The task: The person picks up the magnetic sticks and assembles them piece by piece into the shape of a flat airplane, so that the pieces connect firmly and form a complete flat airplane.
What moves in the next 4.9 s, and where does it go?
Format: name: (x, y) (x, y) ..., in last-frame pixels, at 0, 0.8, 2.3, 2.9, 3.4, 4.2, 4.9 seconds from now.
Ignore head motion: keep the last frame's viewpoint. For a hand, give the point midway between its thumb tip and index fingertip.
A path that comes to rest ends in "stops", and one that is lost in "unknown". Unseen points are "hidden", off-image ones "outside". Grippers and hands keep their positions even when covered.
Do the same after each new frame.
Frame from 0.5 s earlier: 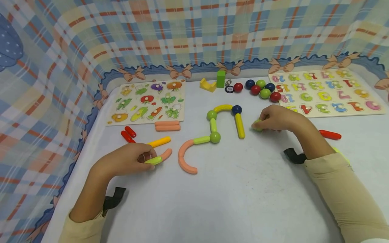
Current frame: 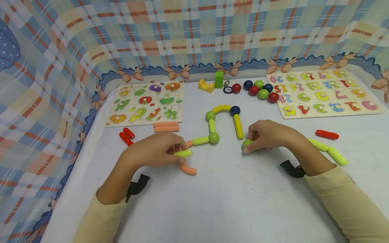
green magnetic ball: (247, 144) (241, 142) (240, 141) (239, 140) (239, 138) (238, 133) (239, 133)
short light green stick: (183, 154) (226, 137) (229, 139) (228, 139) (225, 137) stops
long yellow stick: (238, 126) (238, 126) (236, 125) (235, 124) (234, 121) (233, 118) (233, 118)
left hand: (186, 157) (227, 139) (227, 141) (227, 140) (218, 139) (218, 140) (151, 139)
right hand: (248, 147) (242, 144) (238, 129) (241, 132) (245, 141) (246, 137) (250, 138)

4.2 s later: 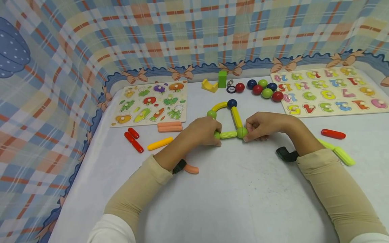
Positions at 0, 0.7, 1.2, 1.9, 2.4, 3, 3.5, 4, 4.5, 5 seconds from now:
short red stick: (133, 133) (133, 133) (133, 133) hidden hidden (136, 132) (138, 133) (183, 143) (206, 171) (205, 169)
left hand: (221, 139) (154, 138) (141, 143) (157, 145) (159, 147) (138, 132) (140, 134) (183, 145) (206, 173) (203, 173)

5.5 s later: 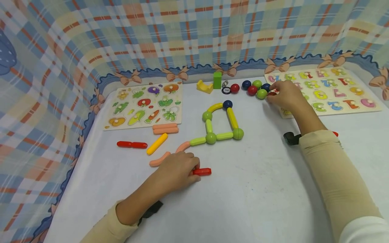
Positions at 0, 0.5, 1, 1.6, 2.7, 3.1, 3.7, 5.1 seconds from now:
short red stick: (139, 145) (139, 145) (139, 145) (139, 145) (140, 140) (142, 137) (145, 134) hidden
short red stick: (124, 144) (124, 144) (124, 144) (124, 144) (128, 141) (131, 140) hidden (126, 142)
red magnetic ball: (273, 94) (263, 119) (247, 160) (217, 170) (219, 163) stops
left hand: (200, 175) (200, 175) (200, 174) (201, 174) (137, 144) (139, 143) (148, 143) (221, 196)
right hand: (267, 94) (274, 124) (244, 164) (214, 176) (244, 168) stops

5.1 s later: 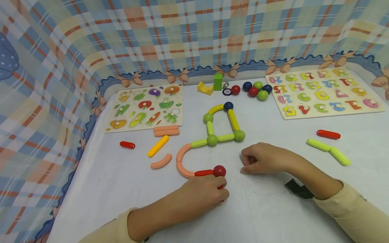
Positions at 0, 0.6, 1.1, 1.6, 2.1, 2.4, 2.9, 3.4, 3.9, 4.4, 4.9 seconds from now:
green magnetic ball: (262, 95) (262, 95) (262, 96) (270, 128) (252, 191) (238, 204) (228, 197) (225, 198) stops
left hand: (222, 198) (222, 183) (221, 182) (222, 180) (223, 178) (222, 178) (223, 177) (224, 179) (224, 179) (213, 170) (172, 150)
right hand: (246, 169) (252, 139) (261, 99) (266, 132) (248, 195) (238, 208) (234, 199) (234, 206) (237, 207) (260, 178) (268, 140)

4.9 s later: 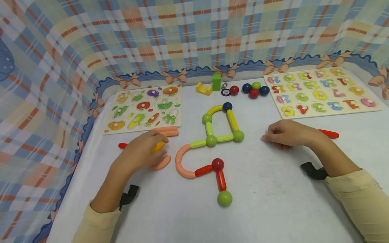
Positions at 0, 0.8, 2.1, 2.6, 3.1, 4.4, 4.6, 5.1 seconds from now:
curved pink stick: (162, 164) (163, 162) (165, 162) (166, 163) (236, 200) (243, 202) (243, 202) (240, 209)
red magnetic ball: (253, 93) (253, 93) (253, 102) (256, 103) (255, 104) (259, 140) (258, 157) (250, 192)
left hand: (171, 151) (165, 167) (166, 167) (168, 167) (225, 198) (235, 209) (236, 208) (233, 214)
right hand: (267, 140) (261, 96) (253, 102) (255, 103) (256, 104) (259, 141) (257, 158) (251, 193)

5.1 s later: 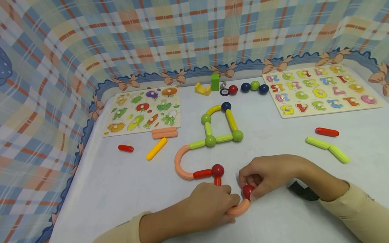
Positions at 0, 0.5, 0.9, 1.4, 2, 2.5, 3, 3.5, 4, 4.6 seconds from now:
long orange-yellow stick: (157, 148) (157, 148) (157, 148) (157, 146) (157, 151) (171, 150) (246, 172) (251, 168) (252, 162) (249, 173)
red magnetic ball: (249, 192) (252, 199) stops
left hand: (232, 214) (230, 219) (228, 205) (159, 150) (165, 153) (182, 148) (247, 168) (250, 165) (250, 191) (246, 206)
right hand: (250, 193) (252, 201) (253, 194) (259, 174) (259, 172) (258, 171) (256, 168) (254, 162) (254, 162) (251, 173)

